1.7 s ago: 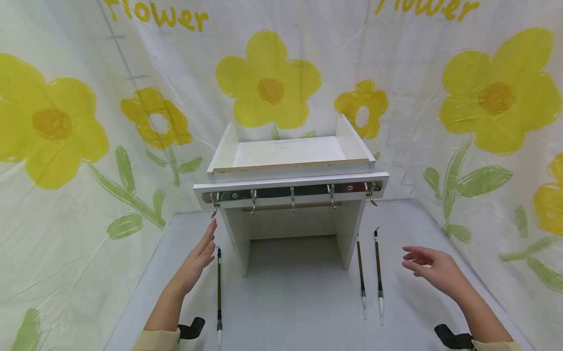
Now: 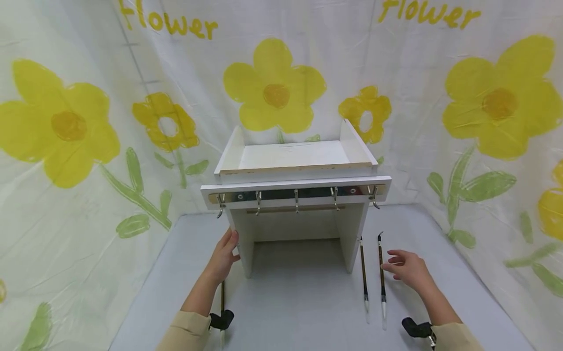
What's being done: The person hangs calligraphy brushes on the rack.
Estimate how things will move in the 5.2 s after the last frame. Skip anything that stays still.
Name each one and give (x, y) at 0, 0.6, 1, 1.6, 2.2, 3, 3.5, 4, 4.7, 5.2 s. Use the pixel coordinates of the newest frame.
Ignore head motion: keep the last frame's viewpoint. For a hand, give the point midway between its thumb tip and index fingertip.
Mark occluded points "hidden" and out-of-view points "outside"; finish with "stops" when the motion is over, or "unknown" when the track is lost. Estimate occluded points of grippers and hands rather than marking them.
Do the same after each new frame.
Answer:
brown-handled calligraphy brush: (383, 278) (383, 278) (383, 277) (390, 270) (393, 263) (393, 240) (394, 241) (380, 245) (354, 261) (347, 265)
right hand: (382, 260) (378, 263) (378, 263) (388, 259) (388, 245) (387, 235) (386, 238) (373, 244) (346, 259) (340, 264)

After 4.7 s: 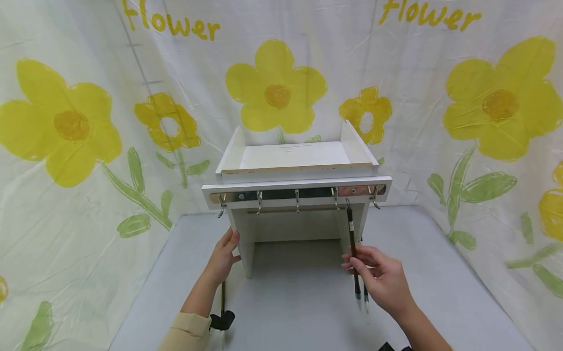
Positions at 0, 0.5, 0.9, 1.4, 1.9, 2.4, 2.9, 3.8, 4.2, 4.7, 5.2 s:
brown-handled calligraphy brush: (355, 258) (347, 262) (346, 261) (342, 257) (343, 252) (335, 248) stops
right hand: (346, 259) (341, 264) (339, 263) (336, 261) (330, 255) (336, 250) (353, 249) (366, 247) (365, 250) (363, 257) (361, 263)

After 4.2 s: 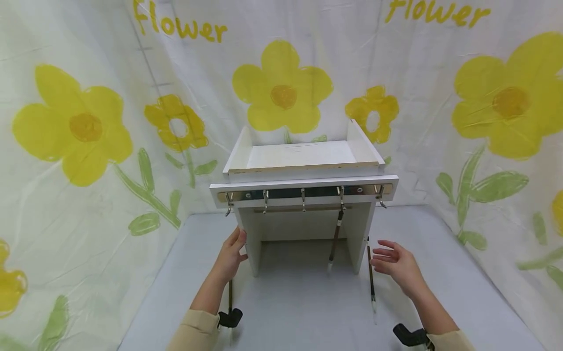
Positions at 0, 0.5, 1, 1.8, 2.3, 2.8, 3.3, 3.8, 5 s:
slim brown-handled calligraphy brush: (371, 277) (371, 277) (371, 277) (376, 274) (382, 270) (381, 267) (383, 261) (382, 254) (367, 252)
right hand: (372, 250) (370, 257) (368, 263) (372, 263) (377, 261) (379, 253) (382, 244) (380, 242) (384, 239)

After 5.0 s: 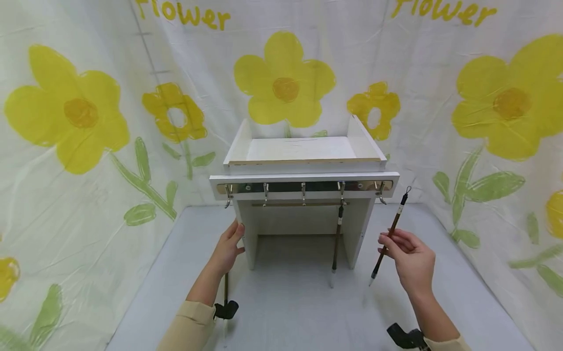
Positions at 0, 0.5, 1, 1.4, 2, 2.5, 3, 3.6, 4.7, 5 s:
slim brown-handled calligraphy brush: (385, 246) (388, 243) (381, 242) (377, 242) (356, 251) (342, 255) (326, 261) (318, 264) (314, 248) (306, 234)
right hand: (382, 235) (383, 234) (373, 236) (365, 239) (343, 248) (328, 253) (315, 259) (307, 260) (302, 249) (302, 249)

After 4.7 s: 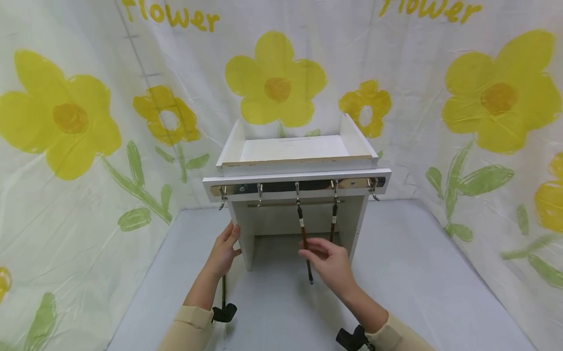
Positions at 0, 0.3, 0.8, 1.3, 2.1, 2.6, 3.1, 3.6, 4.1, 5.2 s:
right hand: (297, 248) (297, 248) (319, 246) (354, 227) (359, 216) (356, 218) (352, 218) stops

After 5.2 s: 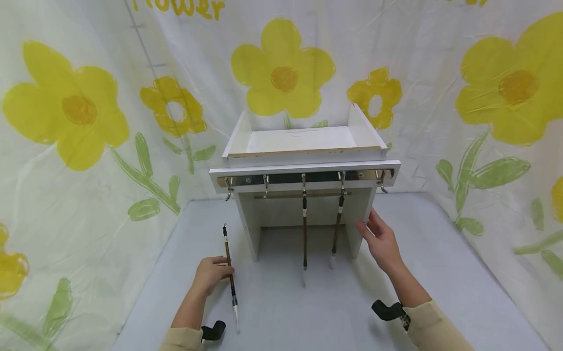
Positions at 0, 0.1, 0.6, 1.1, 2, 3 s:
brown-handled calligraphy brush: (230, 274) (229, 268) (223, 253) (222, 247) (256, 247) (263, 245)
left hand: (227, 265) (226, 261) (222, 246) (226, 244) (258, 249) (264, 249)

